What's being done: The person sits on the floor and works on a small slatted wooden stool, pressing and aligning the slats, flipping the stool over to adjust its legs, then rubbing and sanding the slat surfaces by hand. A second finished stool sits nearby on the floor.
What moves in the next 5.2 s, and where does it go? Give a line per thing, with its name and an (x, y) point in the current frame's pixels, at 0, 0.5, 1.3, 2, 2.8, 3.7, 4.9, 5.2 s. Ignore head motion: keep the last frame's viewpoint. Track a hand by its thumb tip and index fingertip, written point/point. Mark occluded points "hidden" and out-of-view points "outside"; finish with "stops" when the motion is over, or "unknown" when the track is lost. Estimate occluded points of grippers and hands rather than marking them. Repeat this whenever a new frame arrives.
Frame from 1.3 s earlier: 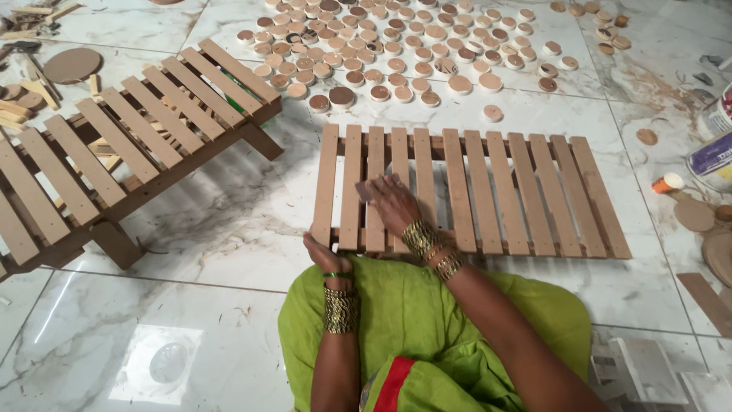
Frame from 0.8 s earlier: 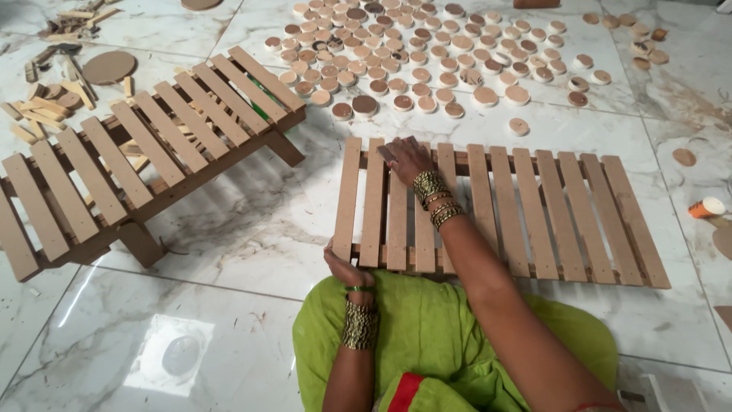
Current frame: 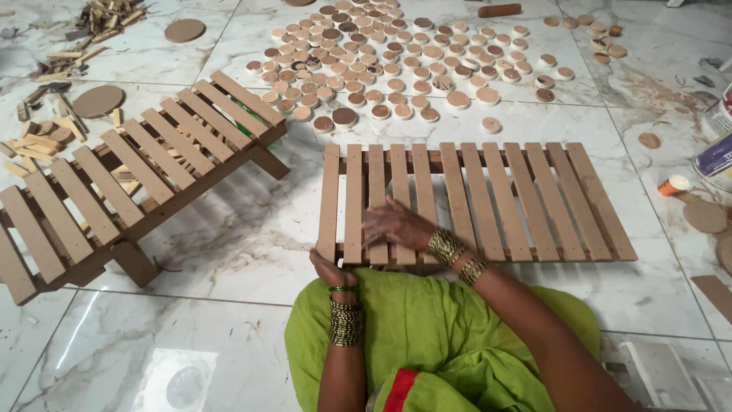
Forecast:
small brown sandpaper piece: (374, 217) (372, 152) (389, 233) (394, 156) (410, 233) (419, 145) (458, 233) (449, 225)
right hand: (376, 239)/(365, 243) (367, 161)/(354, 151) (408, 247)/(381, 252) (389, 169)/(377, 163) (411, 256)/(399, 255) (405, 157)/(402, 134) (471, 263)/(450, 252) (448, 246)/(448, 238)

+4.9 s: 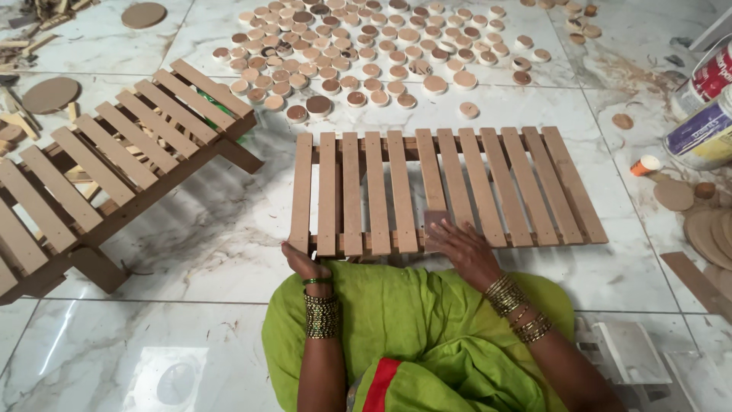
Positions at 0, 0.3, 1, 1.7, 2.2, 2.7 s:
small brown sandpaper piece: (436, 221) (427, 212) (416, 139) (439, 222) (428, 170) (427, 142)
right hand: (450, 250)/(429, 240) (427, 234)/(427, 226) (400, 155)/(404, 116) (427, 261)/(434, 222) (412, 186)/(419, 156) (414, 155)/(421, 128)

